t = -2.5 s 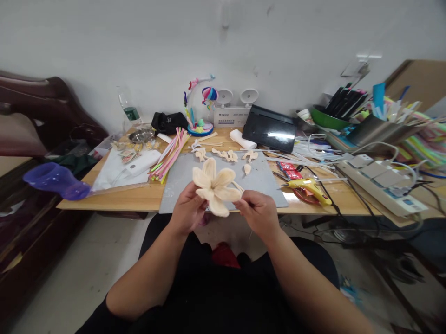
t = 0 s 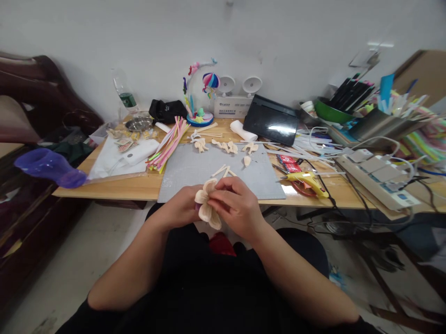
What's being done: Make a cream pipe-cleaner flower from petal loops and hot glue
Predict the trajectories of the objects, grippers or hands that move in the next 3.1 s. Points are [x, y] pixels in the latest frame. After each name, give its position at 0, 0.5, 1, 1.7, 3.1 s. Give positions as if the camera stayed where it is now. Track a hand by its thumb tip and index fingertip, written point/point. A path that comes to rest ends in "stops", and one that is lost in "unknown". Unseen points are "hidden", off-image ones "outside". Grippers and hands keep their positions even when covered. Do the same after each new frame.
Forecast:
cream pipe-cleaner flower with thin wire: [208, 202] [212, 200] [208, 198] [209, 207] [201, 184]
left hand: [214, 208]/[213, 209] [213, 200]/[215, 199] [210, 200]/[205, 208] [211, 209]/[209, 213] [196, 192]/[198, 191]
right hand: [212, 198]/[208, 198] [215, 196]/[212, 194] [217, 202]/[209, 196] [215, 207]/[208, 209] [281, 181]/[281, 179]

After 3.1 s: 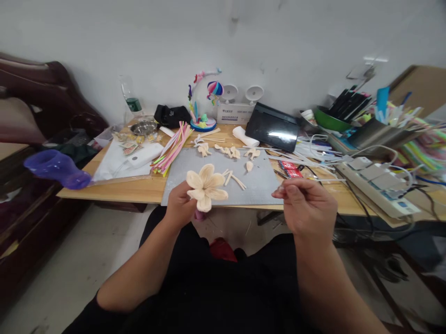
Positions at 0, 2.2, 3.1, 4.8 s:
cream pipe-cleaner flower with thin wire: [206, 187] [208, 191] [203, 173] hidden
left hand: [201, 195]/[203, 194] [212, 202]/[207, 194] [216, 189]/[208, 178] unknown
right hand: [285, 186]/[285, 184] [257, 187]/[251, 183] [288, 207]/[289, 213] [250, 203]/[241, 203]

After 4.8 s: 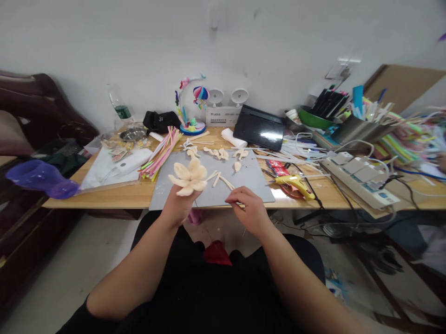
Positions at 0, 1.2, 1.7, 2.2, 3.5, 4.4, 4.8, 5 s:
cream pipe-cleaner flower with thin wire: hidden [207, 212] [184, 210] [186, 210] [197, 205] [195, 201] stops
right hand: [233, 202]/[225, 202] [216, 189]/[206, 189] [214, 202]/[209, 201] [212, 200]/[208, 204] [210, 191]/[207, 192] [205, 187]/[203, 183] [203, 190]/[203, 186] [203, 190]/[203, 185]

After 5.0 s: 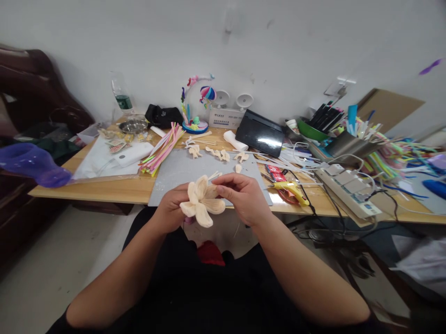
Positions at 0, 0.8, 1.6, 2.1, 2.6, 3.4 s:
cream pipe-cleaner flower with thin wire: [201, 201] [202, 206] [203, 222] [204, 216] [195, 197] [197, 193]
left hand: [200, 206]/[202, 212] [202, 207]/[202, 213] [204, 217]/[202, 224] [205, 207]/[207, 213] [197, 201]/[195, 204] [194, 200]/[197, 200]
right hand: [214, 189]/[213, 183] [208, 183]/[206, 187] [195, 208]/[194, 213] [196, 192]/[199, 198] [221, 211]/[215, 193] [192, 217]/[197, 215]

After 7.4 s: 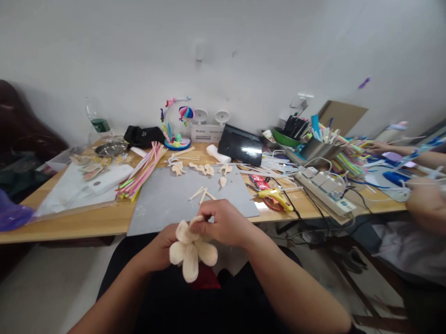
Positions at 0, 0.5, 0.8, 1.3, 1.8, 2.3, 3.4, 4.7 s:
cream pipe-cleaner flower with thin wire: [192, 248] [180, 227] [174, 215] [165, 199] [169, 199] [159, 208] [168, 202] [172, 209]
right hand: [191, 226]/[203, 230] [228, 208]/[229, 207] [217, 230]/[211, 227] [190, 238]/[187, 232] [179, 241]/[172, 244] [178, 254]/[174, 259] [181, 247]/[176, 252] [195, 229]/[187, 226]

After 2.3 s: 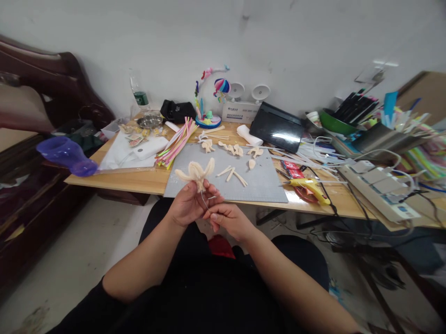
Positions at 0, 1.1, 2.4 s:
cream pipe-cleaner flower with thin wire: [197, 173] [203, 170] [207, 176]
left hand: [195, 182]/[204, 186] [200, 177]/[214, 185] [211, 188]/[213, 201]
right hand: [209, 216]/[204, 220] [211, 211]/[206, 215] [225, 199]/[217, 195]

